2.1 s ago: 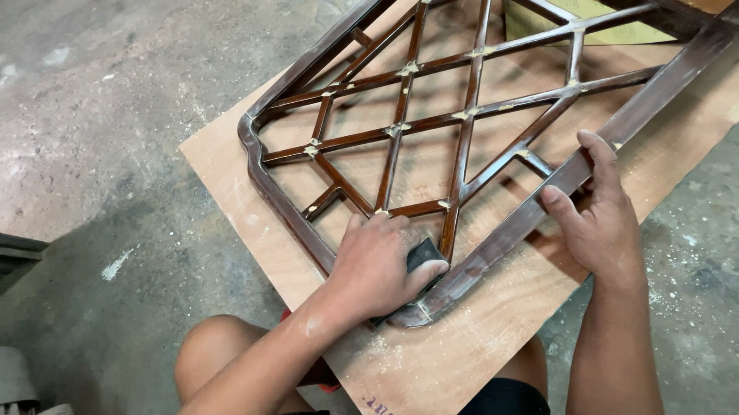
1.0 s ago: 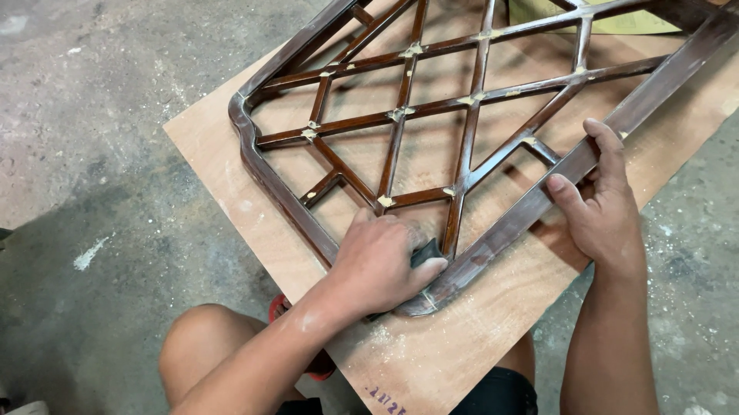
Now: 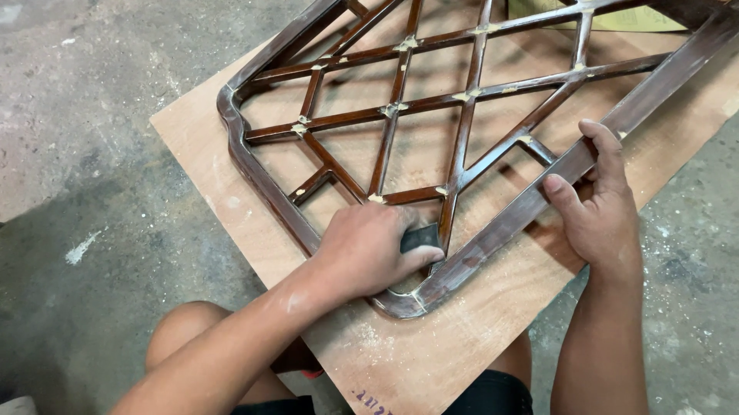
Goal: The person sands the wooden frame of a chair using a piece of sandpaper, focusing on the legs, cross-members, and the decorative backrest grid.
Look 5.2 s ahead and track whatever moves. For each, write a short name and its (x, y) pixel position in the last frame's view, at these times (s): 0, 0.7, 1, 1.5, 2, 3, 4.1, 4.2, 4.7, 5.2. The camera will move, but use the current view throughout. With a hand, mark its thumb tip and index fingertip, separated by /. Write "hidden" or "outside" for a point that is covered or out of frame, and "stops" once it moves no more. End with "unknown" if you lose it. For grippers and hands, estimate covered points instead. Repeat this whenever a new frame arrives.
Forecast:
folded dark sandpaper: (420, 239) (422, 229) (423, 240) (423, 239) (430, 215) (446, 164) (428, 192) (432, 175) (425, 187) (406, 210)
left hand: (442, 255)/(436, 222) (445, 247)/(416, 244) (443, 257)/(429, 241) (443, 254)/(427, 251) (452, 230)/(414, 225) (473, 179)/(438, 150) (413, 230)/(455, 190) (415, 210)/(457, 172) (401, 226)/(448, 179) (399, 259)/(433, 211)

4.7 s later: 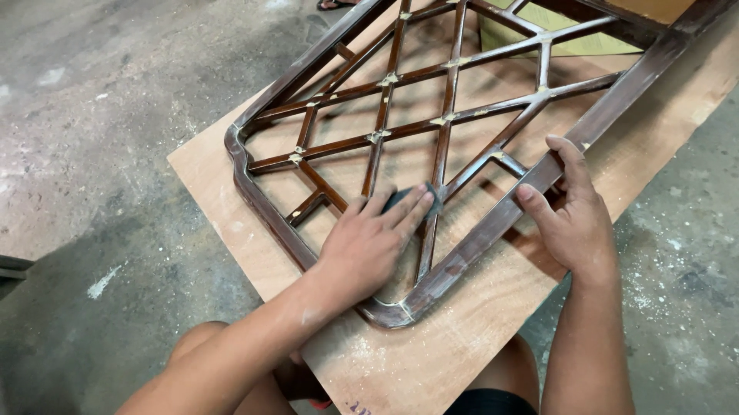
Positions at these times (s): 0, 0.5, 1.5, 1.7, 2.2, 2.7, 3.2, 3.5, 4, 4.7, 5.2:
folded dark sandpaper: (410, 202) (391, 223) (399, 206) (415, 193) (413, 199) (415, 204) (436, 182) (437, 181) (436, 199) (439, 175) (389, 227)
left hand: (390, 240)/(431, 193) (387, 269)/(416, 223) (420, 266)/(424, 204) (397, 241)/(441, 190) (402, 251)/(441, 200) (396, 259)/(443, 204) (403, 241)/(453, 176) (419, 282)/(452, 177) (371, 247)/(449, 192) (398, 210)/(455, 169) (379, 245)/(388, 225)
right hand: (521, 186)/(548, 143) (522, 187)/(548, 140) (522, 187)/(546, 142) (521, 188)/(547, 141) (520, 187)/(547, 141) (521, 186)/(547, 138) (522, 187)/(548, 140) (524, 186)/(547, 140) (521, 185)/(548, 139) (520, 186)/(548, 138) (547, 188)/(601, 147)

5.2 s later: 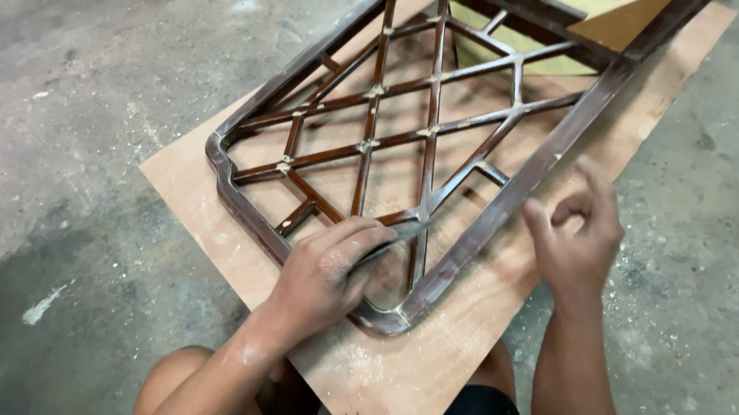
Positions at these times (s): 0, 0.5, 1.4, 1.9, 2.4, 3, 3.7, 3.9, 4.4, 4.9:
folded dark sandpaper: (393, 236) (566, 156) (437, 194) (433, 215) (435, 200) (422, 240) (420, 238) (432, 197) (434, 191) (422, 228)
left hand: (383, 254)/(393, 235) (425, 369)/(436, 251) (342, 257)/(346, 241) (336, 263)/(343, 249) (335, 263)/(346, 246) (335, 263)/(349, 244) (334, 261)/(347, 242) (331, 262)/(345, 244) (332, 264)/(345, 249) (333, 263)/(344, 250)
right hand: (533, 197)/(580, 160) (561, 176)/(562, 165) (422, 213)/(430, 187) (429, 240)/(443, 212) (428, 228)/(447, 194) (413, 264)/(435, 243) (410, 259)/(422, 233) (422, 223)/(432, 189) (424, 218)/(434, 180) (413, 252)/(424, 222)

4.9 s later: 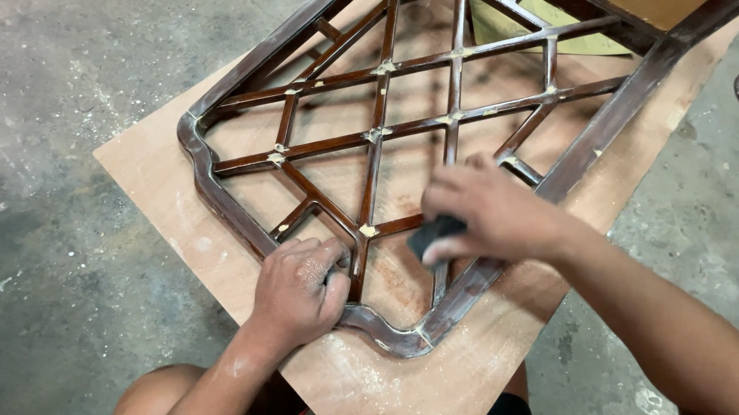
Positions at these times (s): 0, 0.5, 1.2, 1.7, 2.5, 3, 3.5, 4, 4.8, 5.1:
folded dark sandpaper: (434, 236) (436, 244) (398, 221) (381, 223) (374, 218) (369, 242) (462, 218) (461, 304) (464, 240) (463, 232)
left hand: (333, 276)/(344, 260) (330, 275)/(341, 261) (336, 277)/(341, 259) (333, 277)/(336, 255) (338, 271)/(341, 248) (318, 249)/(331, 223) (322, 247)/(326, 232) (321, 245)/(323, 234) stops
right hand: (426, 266)/(435, 227) (428, 263)/(441, 234) (385, 234)/(403, 205) (372, 232)/(392, 209) (363, 237)/(385, 205) (357, 264)/(367, 229) (463, 223)/(445, 206) (476, 332)/(420, 285) (481, 255)/(433, 237) (495, 237)/(433, 232)

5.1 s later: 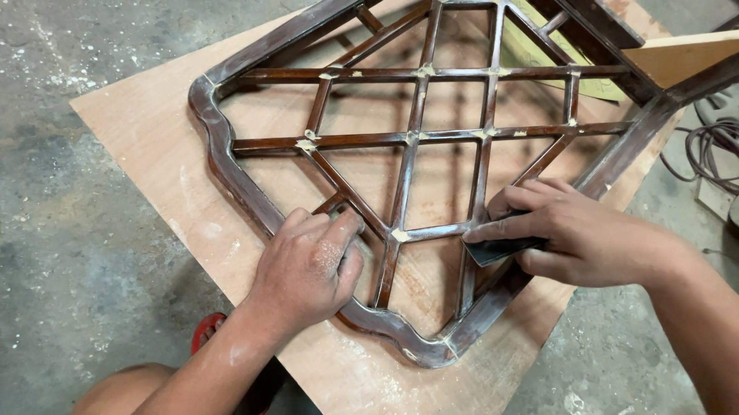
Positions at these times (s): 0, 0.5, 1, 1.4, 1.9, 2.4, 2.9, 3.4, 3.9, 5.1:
folded dark sandpaper: (497, 248) (497, 245) (501, 243) (497, 245) (503, 254) (495, 240) (482, 252) (495, 232) (462, 263) (459, 247)
right hand: (529, 256)/(464, 244) (528, 254)/(467, 242) (520, 261)/(469, 235) (519, 256)/(467, 240) (517, 279)/(472, 247) (514, 271)/(464, 245) (495, 293)/(453, 282) (525, 260)/(459, 236) (451, 275)/(460, 247) (449, 278)/(464, 238)

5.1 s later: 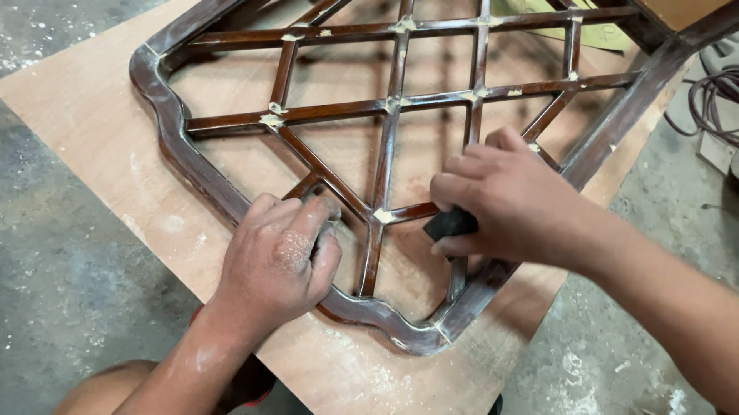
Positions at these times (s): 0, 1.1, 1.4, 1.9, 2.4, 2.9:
folded dark sandpaper: (450, 225) (499, 184) (484, 253) (475, 267) (468, 277) (465, 278)
right hand: (441, 258)/(455, 214) (475, 204)/(502, 182) (506, 284)/(460, 249) (500, 314)/(456, 279) (484, 324)/(447, 290) (488, 319)/(445, 300)

